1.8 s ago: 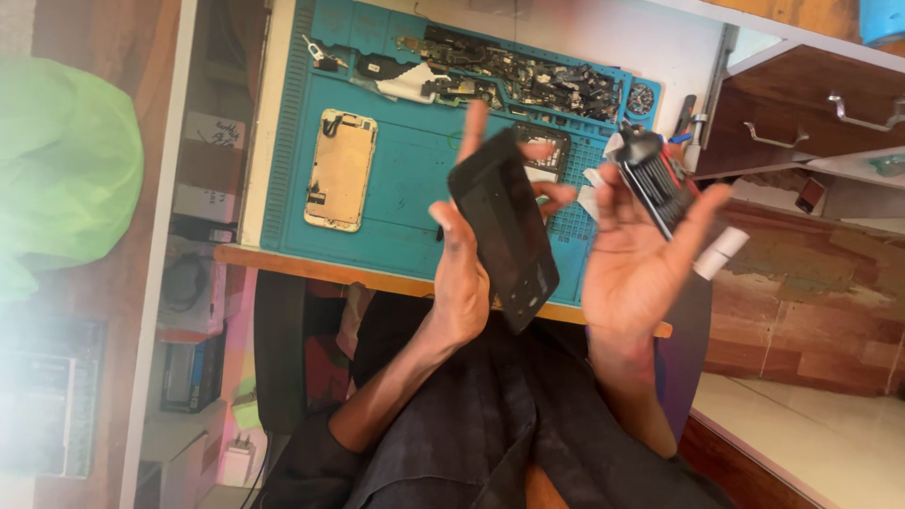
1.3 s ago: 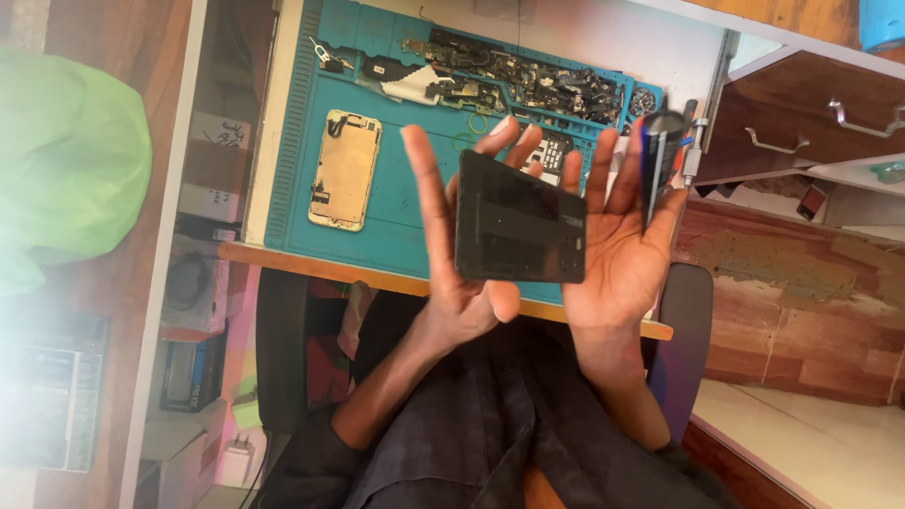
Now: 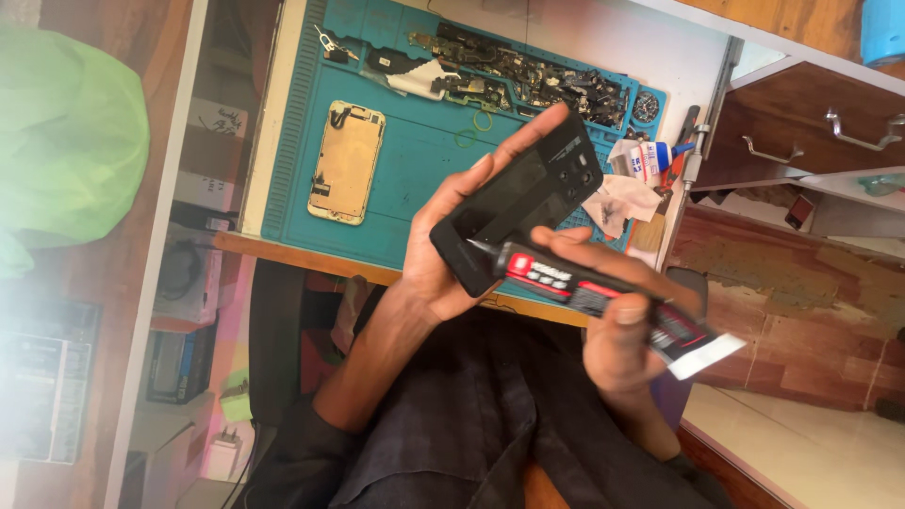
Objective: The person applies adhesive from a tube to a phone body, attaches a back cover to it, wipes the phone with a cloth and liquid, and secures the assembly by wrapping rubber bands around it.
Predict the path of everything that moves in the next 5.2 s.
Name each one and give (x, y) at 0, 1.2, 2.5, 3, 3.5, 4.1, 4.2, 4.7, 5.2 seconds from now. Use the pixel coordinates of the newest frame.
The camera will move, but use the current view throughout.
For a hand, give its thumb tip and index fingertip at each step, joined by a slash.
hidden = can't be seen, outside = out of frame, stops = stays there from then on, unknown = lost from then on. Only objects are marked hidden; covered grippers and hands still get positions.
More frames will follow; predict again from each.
black and red adhesive tube: (608, 300) (565, 287) (563, 278) (570, 282) (583, 268) (578, 267) (587, 263) (582, 268) (594, 256)
left hand: (481, 157)/(550, 115) (488, 159)/(555, 123) (465, 143)/(547, 110) (466, 151)/(547, 116) (461, 141)/(547, 115) stops
right hand: (639, 309)/(575, 252) (568, 282)/(528, 234) (584, 274)/(537, 231) (588, 275)/(543, 228) (605, 254)/(558, 222) (599, 253)/(551, 227) (613, 250)/(564, 216) (601, 250)/(557, 220) (616, 241)/(568, 211)

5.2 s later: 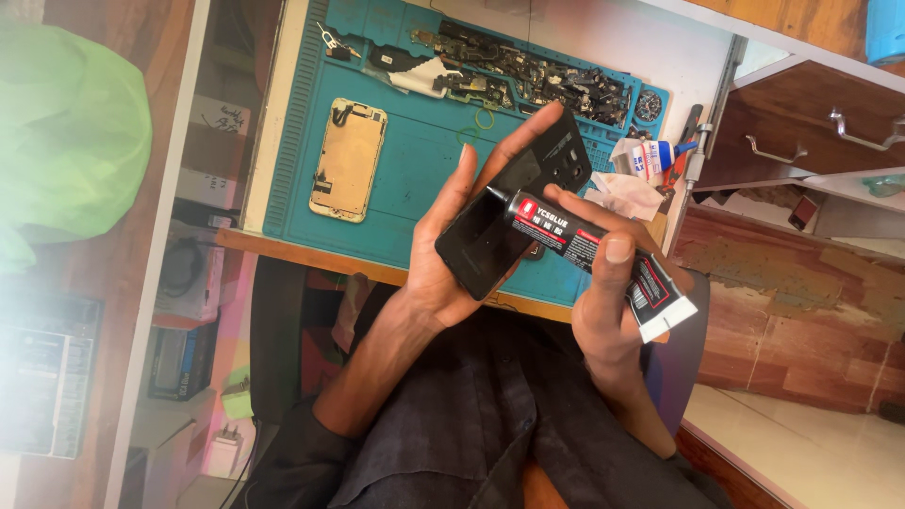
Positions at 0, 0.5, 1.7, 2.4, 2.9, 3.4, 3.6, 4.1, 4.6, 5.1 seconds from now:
black and red adhesive tube: (594, 254) (582, 268) (601, 257) (618, 247) (619, 244) (628, 233) (619, 243) (643, 226) stops
left hand: (460, 140)/(548, 108) (456, 143)/(546, 109) (458, 144)/(546, 114) (467, 144)/(550, 120) (475, 141)/(546, 114) (470, 157)/(536, 113) stops
right hand: (616, 239)/(568, 209) (605, 256)/(558, 220) (624, 241)/(578, 206) (644, 231)/(593, 204) (643, 232)/(598, 201) (652, 218)/(604, 191) (642, 232)/(598, 199) (668, 208)/(618, 183) stops

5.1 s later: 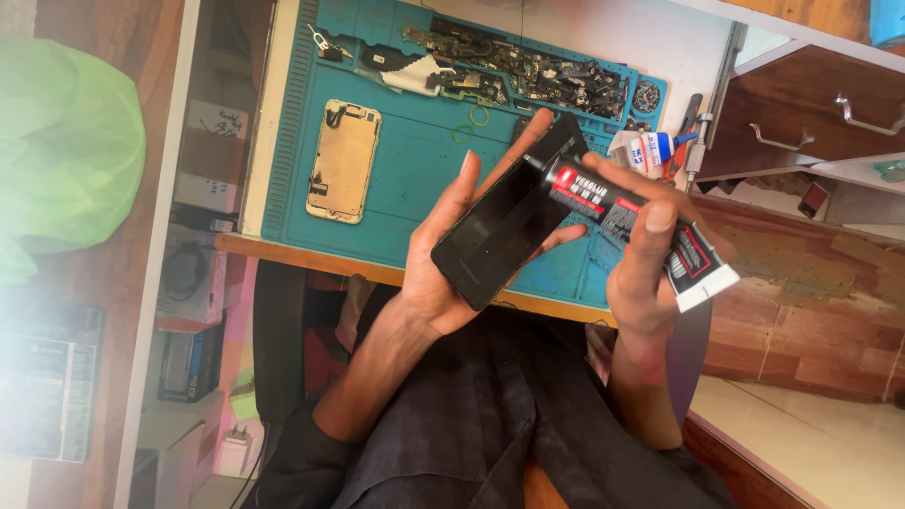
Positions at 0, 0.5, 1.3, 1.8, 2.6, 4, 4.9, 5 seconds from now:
black and red adhesive tube: (633, 222) (654, 206) (661, 205) (664, 199) (670, 196) (729, 193) (749, 177) (736, 170)
left hand: (460, 151)/(541, 115) (464, 154)/(546, 119) (463, 156)/(546, 120) (465, 155)/(547, 120) (466, 158)/(549, 122) (456, 155)/(552, 123) (463, 179)/(525, 111) (480, 191)/(527, 120)
right hand: (662, 204)/(613, 175) (676, 188)/(626, 163) (686, 187)/(638, 162) (690, 183)/(645, 153) (700, 180)/(650, 155) (776, 185)/(709, 156) (824, 176)/(750, 136) (810, 167)/(740, 125)

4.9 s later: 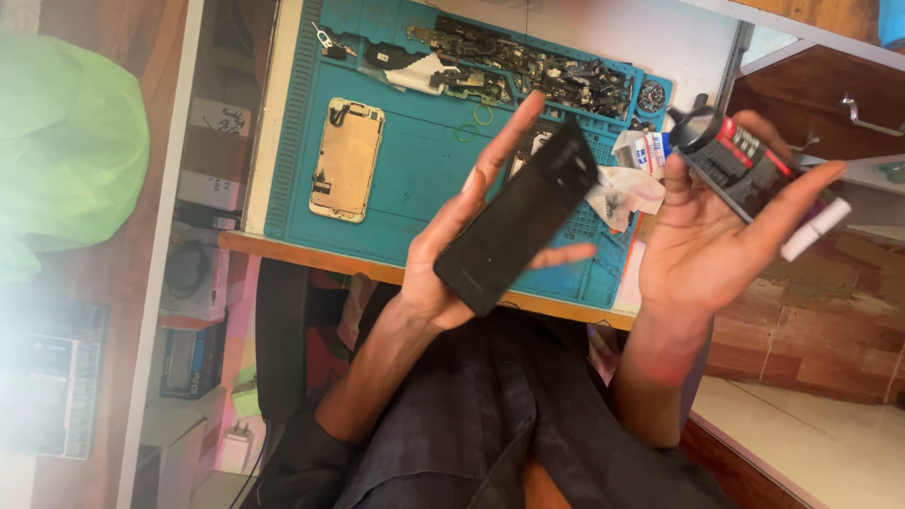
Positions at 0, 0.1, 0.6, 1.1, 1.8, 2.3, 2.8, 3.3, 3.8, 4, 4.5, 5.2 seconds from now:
dark blue phone back cover: (516, 216) (500, 219) (442, 143) (285, 148) (411, 140) (411, 145) (412, 145) (417, 149) (468, 164) (482, 178) (480, 183) (620, 231)
black and red adhesive tube: (751, 177) (738, 169) (482, 201) (365, 194) (494, 200) (489, 202) (490, 202) (494, 204) (517, 224) (534, 247) (611, 213) (613, 199)
small dark tube cap with pin: hidden hidden hidden (435, 229) (580, 184) (554, 192) (553, 193) (534, 198) (515, 216) (540, 212) (604, 150) (609, 148)
left hand: (464, 179)/(526, 110) (481, 191)/(528, 119) (481, 228)/(478, 161) (404, 203)/(385, 158) (488, 227)/(478, 173) (486, 230)/(475, 176) (487, 231)/(476, 176) (488, 233)/(478, 182) (539, 257)/(523, 201) (542, 270)/(542, 201) (388, 169)/(442, 85) (503, 201)/(523, 149)
right hand: (826, 175)/(752, 135) (812, 167)/(742, 124) (565, 200)/(536, 180) (466, 237)/(436, 221) (575, 191)/(582, 146) (546, 195)/(554, 163) (546, 193)/(553, 165) (527, 195)/(530, 172) (536, 224)/(530, 180) (545, 263)/(535, 242) (628, 231)/(648, 234) (720, 265)/(648, 141)

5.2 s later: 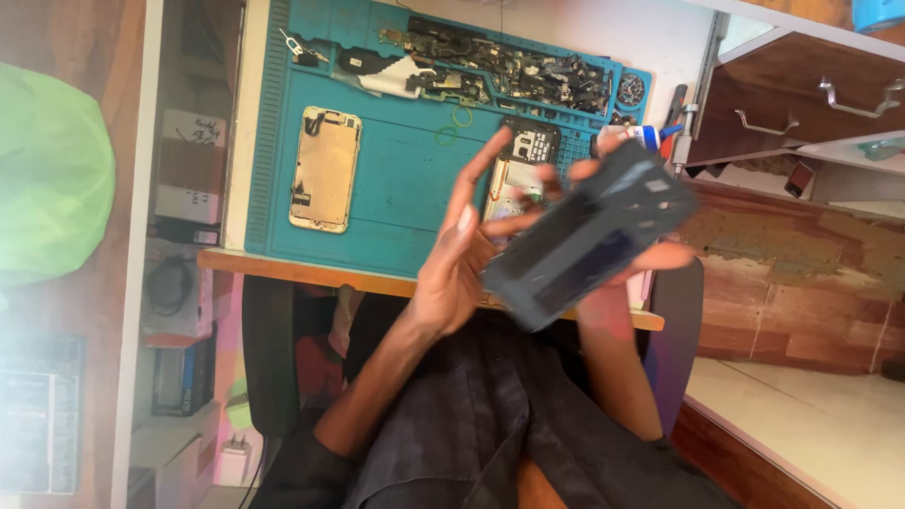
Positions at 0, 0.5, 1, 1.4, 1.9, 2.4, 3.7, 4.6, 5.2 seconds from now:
dark blue phone back cover: (590, 235) (633, 240) (647, 231) (642, 230) (631, 233) (521, 206) (504, 217) (496, 241) (514, 246)
phone body with exposed battery: (518, 181) (511, 189) (497, 224) (509, 229) (484, 205) (492, 200) (495, 216) (494, 242) (513, 247)
left hand: (470, 214)/(490, 157) (523, 218)/(512, 113) (508, 251)/(502, 147) (526, 226)/(516, 159) (424, 147)/(472, 109) (434, 185)/(480, 122) (440, 217)/(489, 131) (451, 194)/(486, 148) (504, 224)/(486, 166)
right hand: (688, 264)/(611, 145) (730, 226)/(630, 163) (743, 219)/(650, 159) (728, 210)/(652, 150) (719, 217)/(636, 153) (475, 236)/(527, 162) (462, 252)/(507, 175) (508, 200)/(519, 157) (518, 197)/(523, 172)

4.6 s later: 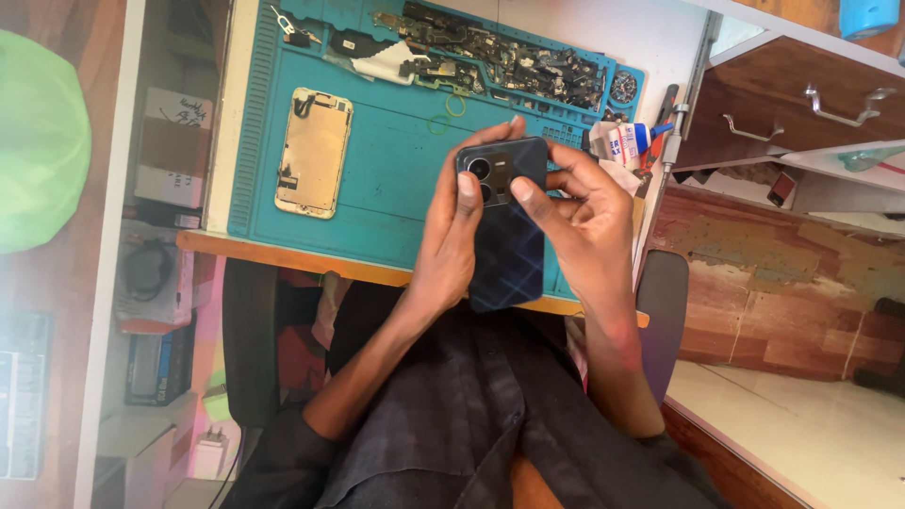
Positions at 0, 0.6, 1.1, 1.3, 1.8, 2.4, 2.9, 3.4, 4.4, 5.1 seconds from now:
dark blue phone back cover: (505, 226) (523, 233) (512, 241) (513, 243) (525, 246) (532, 247) (524, 240) (512, 211) (458, 170) (419, 202)
phone body with exposed battery: (505, 226) (523, 233) (512, 241) (513, 243) (525, 246) (532, 247) (524, 240) (512, 211) (458, 170) (419, 202)
left hand: (465, 174)/(500, 130) (515, 210)/(498, 151) (493, 178)/(502, 183) (464, 154)/(479, 202) (513, 220)/(508, 141) (520, 232)/(516, 129) (500, 240)/(481, 134) (490, 240)/(461, 147) (459, 233)/(397, 141) (461, 182)/(445, 146)
right hand: (520, 185)/(532, 144) (531, 182)/(536, 158) (515, 194)/(530, 161) (520, 195)/(530, 164) (542, 187)/(545, 164) (561, 192)/(544, 172) (571, 187)/(539, 170) (559, 217)/(528, 188) (524, 242)/(508, 206) (493, 239)/(482, 225)

